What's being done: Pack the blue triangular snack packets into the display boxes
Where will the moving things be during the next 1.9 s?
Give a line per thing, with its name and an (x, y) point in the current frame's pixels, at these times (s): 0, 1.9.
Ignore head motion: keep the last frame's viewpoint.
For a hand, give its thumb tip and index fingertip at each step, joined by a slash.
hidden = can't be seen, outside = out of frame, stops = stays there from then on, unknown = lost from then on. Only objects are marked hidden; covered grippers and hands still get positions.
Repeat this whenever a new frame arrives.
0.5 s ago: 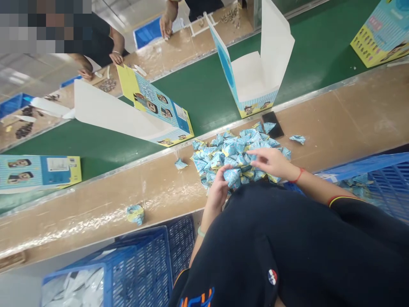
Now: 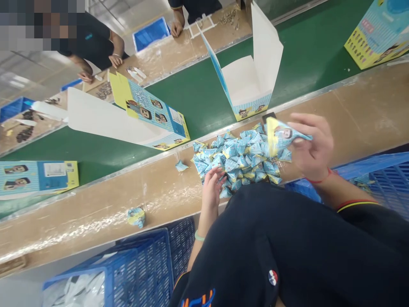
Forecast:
left hand: (217, 171)/(216, 168) (213, 188)/(208, 182)
right hand: (280, 146)/(268, 137) (261, 166)/(253, 160)

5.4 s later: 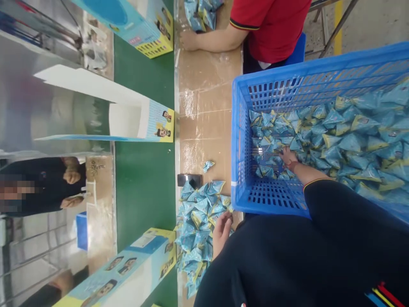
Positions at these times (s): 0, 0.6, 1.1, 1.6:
bunch of blue triangular snack packets: hidden hidden (282, 154) (231, 215)
right hand: (278, 164)/(277, 153) (276, 159)/(275, 152) (278, 158)/(282, 154) (232, 230)/(227, 200)

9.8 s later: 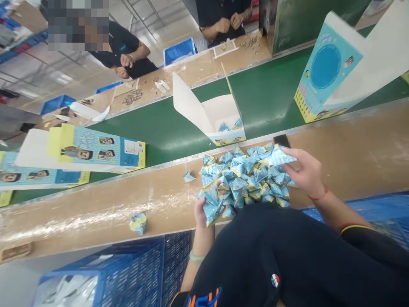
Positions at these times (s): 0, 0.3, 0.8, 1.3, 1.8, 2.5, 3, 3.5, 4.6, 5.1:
blue triangular snack packet: (278, 157) (260, 175) hidden hidden hidden hidden hidden hidden hidden hidden
blue triangular snack packet: (211, 209) (211, 215) (236, 196) (309, 174) (260, 172) hidden hidden hidden hidden hidden
blue triangular snack packet: hidden hidden (238, 210) (232, 207) (230, 204) (265, 184) (299, 165) (304, 161) stops
blue triangular snack packet: hidden hidden hidden hidden hidden hidden (218, 192) (227, 192) (275, 180) (272, 182)
left hand: (205, 195)/(219, 184) (207, 203)/(214, 192) (235, 202)/(233, 194) (223, 202)/(225, 198) (221, 198)/(224, 194) (211, 189)/(218, 187) (217, 196)/(212, 186) (229, 198)/(223, 182) (217, 197)/(218, 192) (202, 217)/(198, 213)
right hand: (287, 162)/(292, 149) (260, 178)/(259, 169) (236, 206)/(234, 190) (290, 176)/(304, 165) (256, 177)/(259, 162) unknown

